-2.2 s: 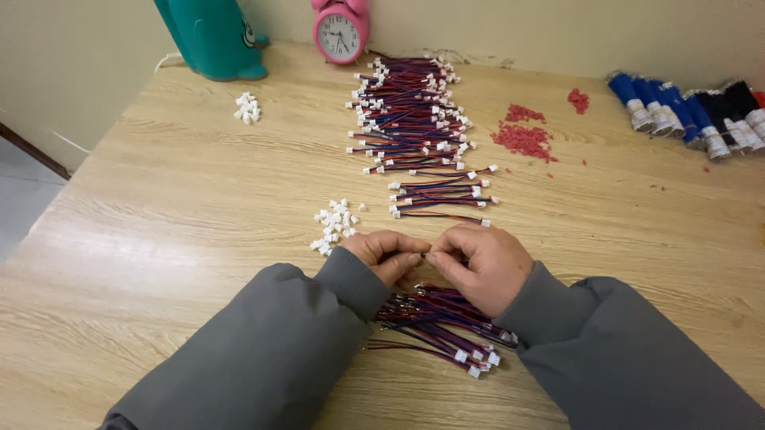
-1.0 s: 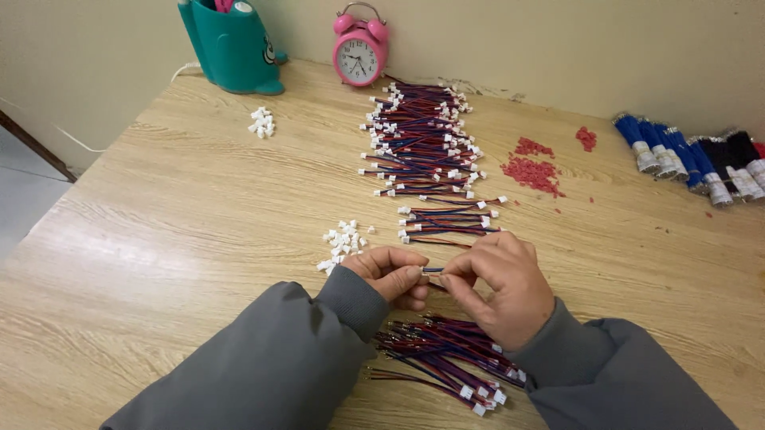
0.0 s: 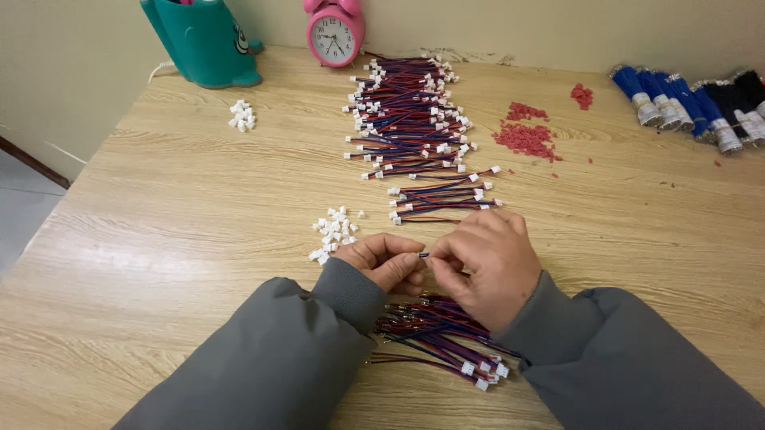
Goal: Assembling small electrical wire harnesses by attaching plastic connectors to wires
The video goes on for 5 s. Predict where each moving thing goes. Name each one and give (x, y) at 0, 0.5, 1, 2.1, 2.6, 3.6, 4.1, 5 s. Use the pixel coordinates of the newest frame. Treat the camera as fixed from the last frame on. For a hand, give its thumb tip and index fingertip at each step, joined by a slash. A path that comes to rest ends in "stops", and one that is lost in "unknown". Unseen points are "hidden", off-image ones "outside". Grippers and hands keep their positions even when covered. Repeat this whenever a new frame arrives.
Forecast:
red and blue wire harness: (427, 256) (434, 207) hidden hidden hidden hidden hidden hidden
red and blue wire harness: hidden (459, 273) (467, 281) (453, 268) (459, 256) (440, 263) stops
left hand: (413, 258)/(420, 254) (390, 220)/(391, 206) (398, 239)/(402, 214) (442, 273)/(446, 274) (421, 260)/(429, 263) (424, 259)/(426, 262) (430, 258)/(427, 257) (369, 214)/(361, 214)
right hand: (430, 257)/(439, 264) (490, 230)/(486, 219) (493, 290)/(504, 279) (467, 275)/(458, 244) (489, 249)/(487, 246) (450, 262)/(449, 267) (453, 259)/(450, 242) (454, 263)/(456, 272)

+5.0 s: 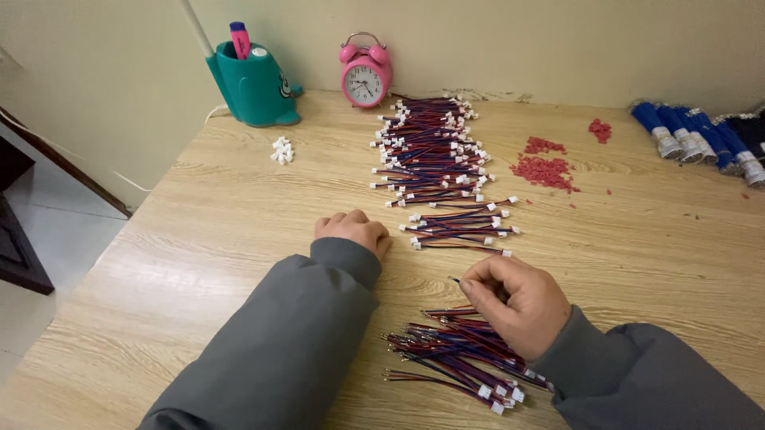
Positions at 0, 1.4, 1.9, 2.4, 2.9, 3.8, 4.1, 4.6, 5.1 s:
red and blue wire harness: (459, 282) (457, 294) (457, 298) (456, 293) (453, 285) (455, 285) (456, 285) (455, 287) (459, 227)
left hand: (392, 237)/(384, 238) (440, 292)/(444, 286) (445, 295)/(447, 289) (446, 297)/(449, 289) (439, 287)/(441, 280) (442, 289)/(445, 281) (441, 289)/(444, 280) (444, 290)/(447, 285) (422, 255)/(420, 236)
right hand: (469, 284)/(471, 293) (465, 294)/(469, 297) (464, 296)/(469, 302) (462, 291)/(461, 296) (453, 300)/(450, 301) (462, 289)/(468, 295) (462, 291)/(469, 297) (458, 293)/(464, 297) (509, 269)/(511, 260)

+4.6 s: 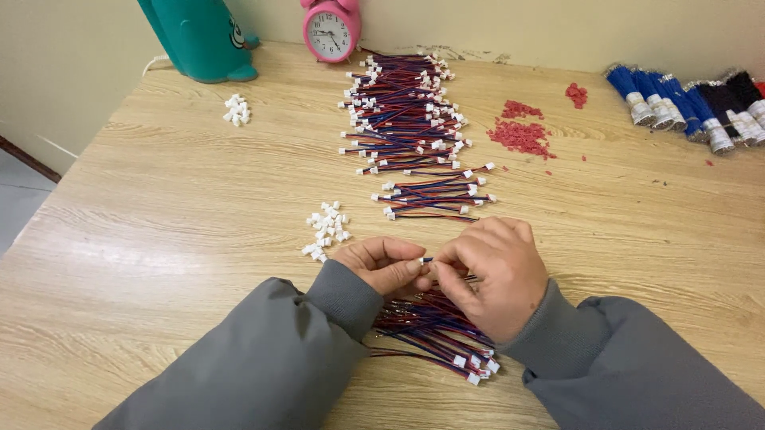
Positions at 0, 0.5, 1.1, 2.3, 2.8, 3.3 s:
red and blue wire harness: (430, 259) (435, 195) hidden hidden hidden hidden
red and blue wire harness: hidden (451, 279) (442, 243) (447, 228) (428, 250) (429, 246)
left hand: (419, 262)/(422, 256) (396, 226)/(393, 206) (420, 246)/(425, 211) (393, 233)/(399, 238) (418, 249)/(422, 250) (413, 242)/(416, 246)
right hand: (435, 265)/(441, 269) (486, 239)/(488, 229) (481, 249)/(486, 250) (502, 224)/(504, 208) (436, 250)/(432, 248) (442, 246)/(438, 249)

